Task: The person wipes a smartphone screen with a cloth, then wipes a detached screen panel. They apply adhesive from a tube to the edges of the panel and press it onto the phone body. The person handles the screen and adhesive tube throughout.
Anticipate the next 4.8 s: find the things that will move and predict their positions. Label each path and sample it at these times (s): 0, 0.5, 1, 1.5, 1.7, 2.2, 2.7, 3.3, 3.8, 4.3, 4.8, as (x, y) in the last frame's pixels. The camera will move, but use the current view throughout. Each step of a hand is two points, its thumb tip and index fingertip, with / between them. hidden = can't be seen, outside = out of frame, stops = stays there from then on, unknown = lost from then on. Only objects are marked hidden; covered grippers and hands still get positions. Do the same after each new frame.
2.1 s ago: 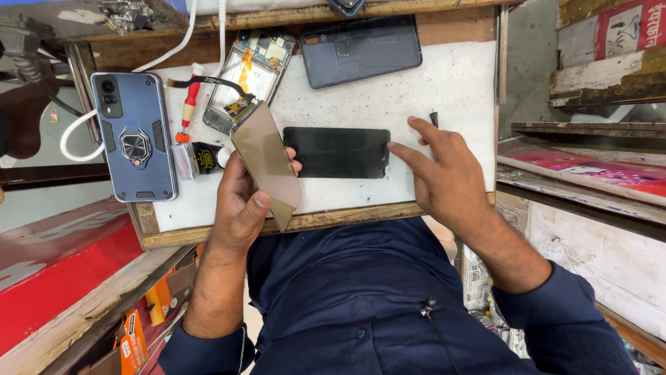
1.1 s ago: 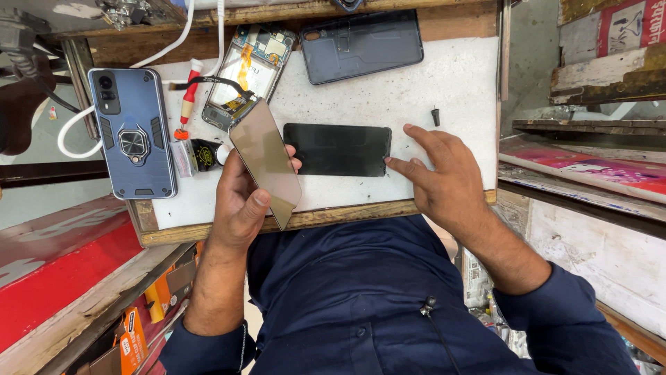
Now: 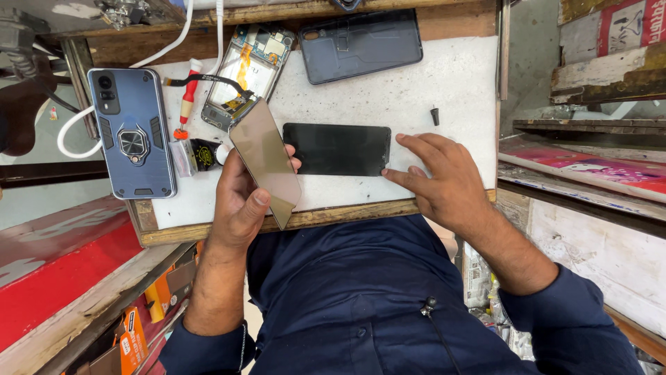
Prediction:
display panel with orange flex cable: (265, 159) (265, 159) (266, 158) (266, 159) (266, 159) (265, 160) (321, 165) (329, 154) (333, 152) stops
black phone screen glass: (337, 149) (337, 149) (337, 149) (337, 149) (337, 149) (337, 149) (337, 149) (375, 165) hidden hidden hidden
left hand: (263, 194)/(267, 136) (262, 193)/(268, 137) (266, 192)/(268, 139) (265, 195)/(266, 137) (266, 194)/(267, 137) (266, 197)/(267, 140) (322, 201)/(312, 144) (327, 188)/(336, 133) (333, 191)/(336, 147) stops
right hand: (409, 173)/(388, 173) (445, 158)/(448, 135) (498, 154)/(499, 126) (508, 147)/(505, 154) (531, 146)/(514, 163) (507, 141)/(499, 150) (510, 153)/(487, 168) (499, 149)/(490, 152) (427, 151)/(434, 144) (407, 157)/(405, 147) (399, 163)/(397, 149)

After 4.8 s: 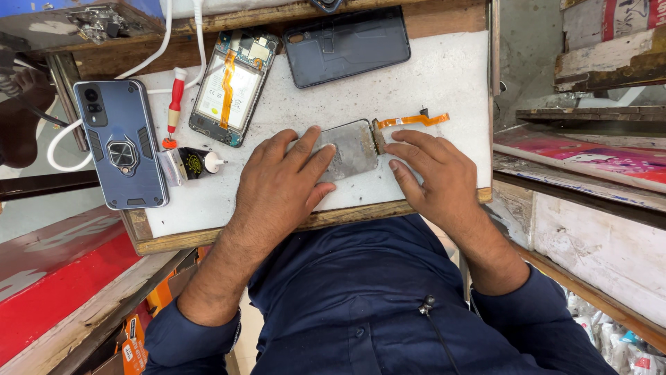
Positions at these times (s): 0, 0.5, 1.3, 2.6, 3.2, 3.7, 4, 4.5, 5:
left hand: (333, 191)/(330, 147) (336, 192)/(330, 147) (337, 190)/(332, 147) (292, 197)/(274, 145) (292, 197)/(273, 142) (295, 198)/(276, 144) (296, 199)/(276, 145) stops
right hand: (393, 162)/(390, 148) (387, 165)/(384, 147) (387, 166)/(379, 150) (367, 187)/(361, 157) (364, 193)/(361, 159) (366, 210)/(371, 159) (365, 205)/(369, 159) (366, 179)/(337, 133) (366, 180)/(364, 150)

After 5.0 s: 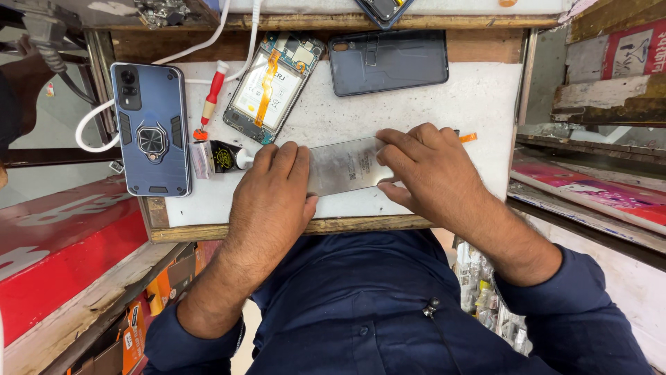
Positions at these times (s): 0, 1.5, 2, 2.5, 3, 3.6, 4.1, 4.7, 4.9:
black adhesive tube with white nozzle: (219, 157) (219, 157) (219, 157) (219, 157) (229, 158) (232, 182) (334, 184) (345, 176) (337, 178)
left hand: (315, 205)/(304, 149) (364, 195)/(357, 146) (371, 196)/(368, 155) (373, 196)/(368, 154) (252, 171)/(236, 142) (224, 171)/(219, 158) (337, 164)/(348, 175) (350, 159)/(354, 173) (345, 155)/(354, 175)
right hand: (383, 190)/(387, 161) (368, 218)/(377, 161) (380, 241)/(387, 191) (382, 238)/(382, 189) (400, 201)/(400, 175) (424, 165)/(426, 157) (386, 174)/(382, 155) (410, 130)/(400, 103) (404, 158)/(398, 143)

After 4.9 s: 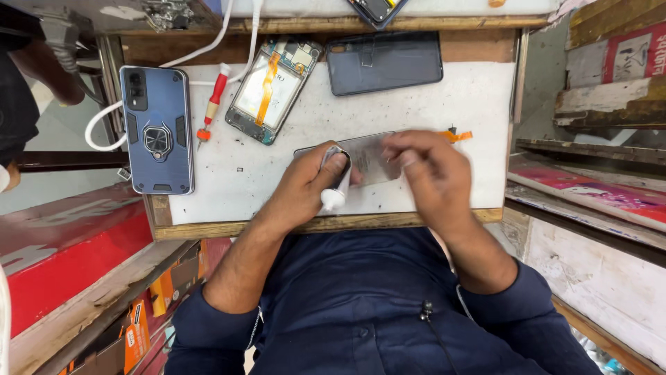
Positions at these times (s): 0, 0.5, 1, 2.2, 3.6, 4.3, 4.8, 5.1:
black adhesive tube with white nozzle: (336, 176) (226, 201) (223, 212) (298, 195) (377, 160) (375, 162) stops
left hand: (344, 154)/(353, 174) (218, 167)/(257, 177) (213, 176)/(237, 180) (287, 175)/(302, 173) (371, 166)/(375, 145) (364, 167)/(375, 149) stops
right hand: (401, 156)/(395, 141) (371, 214)/(360, 200) (331, 235)/(328, 188) (398, 200)/(390, 187) (395, 194)/(390, 181) (394, 195)/(390, 182) (388, 199)/(386, 186) (388, 198)/(386, 186)

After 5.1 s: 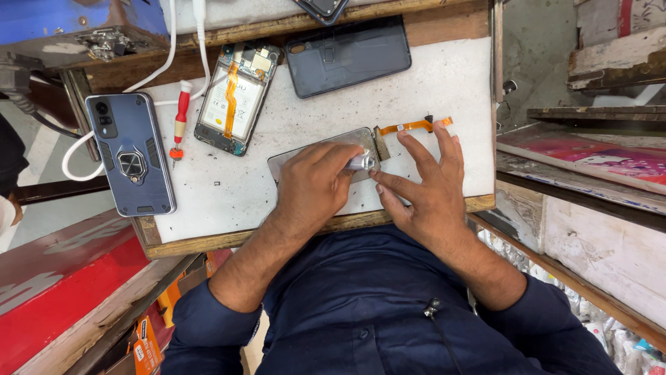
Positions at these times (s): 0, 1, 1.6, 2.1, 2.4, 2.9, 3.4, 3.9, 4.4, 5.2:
black adhesive tube with white nozzle: (360, 161) (354, 134) (338, 151) (358, 160) (361, 159) (363, 161) (359, 156) (361, 153) (364, 144) (286, 126)
small black tube cap: (429, 121) (429, 121) (429, 121) (429, 121) (429, 121) (435, 115) (441, 110) (453, 109) (464, 106) (373, 134)
left hand: (344, 164)/(355, 144) (340, 144)/(349, 125) (333, 159)/(335, 139) (353, 165)/(355, 144) (357, 166)/(357, 146) (357, 169)/(359, 148) (355, 166)/(356, 146) (351, 161)/(357, 141) (351, 151)/(359, 131) (289, 137)/(293, 111)
right hand: (379, 192)/(376, 179) (380, 189)/(377, 178) (397, 185)/(390, 172) (438, 139)/(451, 122) (428, 137)/(446, 100) (433, 128)/(441, 108) (441, 129)/(451, 100) (457, 120)/(468, 100) (463, 117)/(465, 94) (369, 141)/(369, 121)

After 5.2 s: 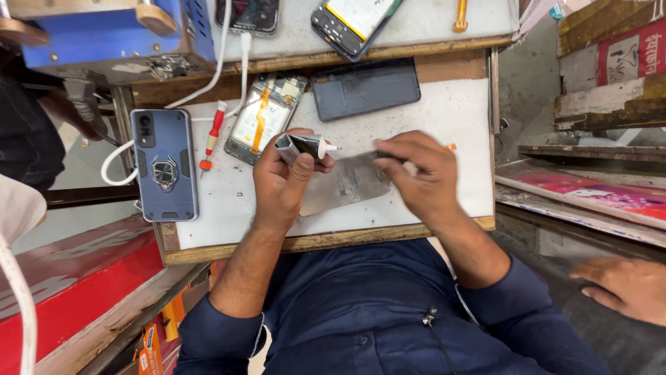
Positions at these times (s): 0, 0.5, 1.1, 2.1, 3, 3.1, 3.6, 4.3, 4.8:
black adhesive tube with white nozzle: (305, 147) (317, 154) (319, 155) (316, 154) (326, 163) (332, 168) (332, 167) (460, 79) (450, 89)
small black tube cap: (386, 156) (370, 159) (369, 160) (359, 161) (360, 167) (361, 172) (364, 172) (481, 110) (459, 117)
left hand: (308, 157)/(311, 134) (321, 164)/(323, 142) (322, 166)/(327, 146) (321, 160)/(325, 144) (336, 176)/(334, 153) (340, 178)/(335, 156) (342, 178)/(337, 156) (349, 190)/(350, 172) (387, 207)/(380, 161)
right hand: (378, 164)/(379, 146) (362, 170)/(369, 154) (360, 172)/(367, 155) (362, 165)/(362, 168) (356, 171)/(361, 165) (360, 171)/(358, 175) (361, 180)/(358, 168) (472, 108)/(477, 103) (397, 199)/(404, 168)

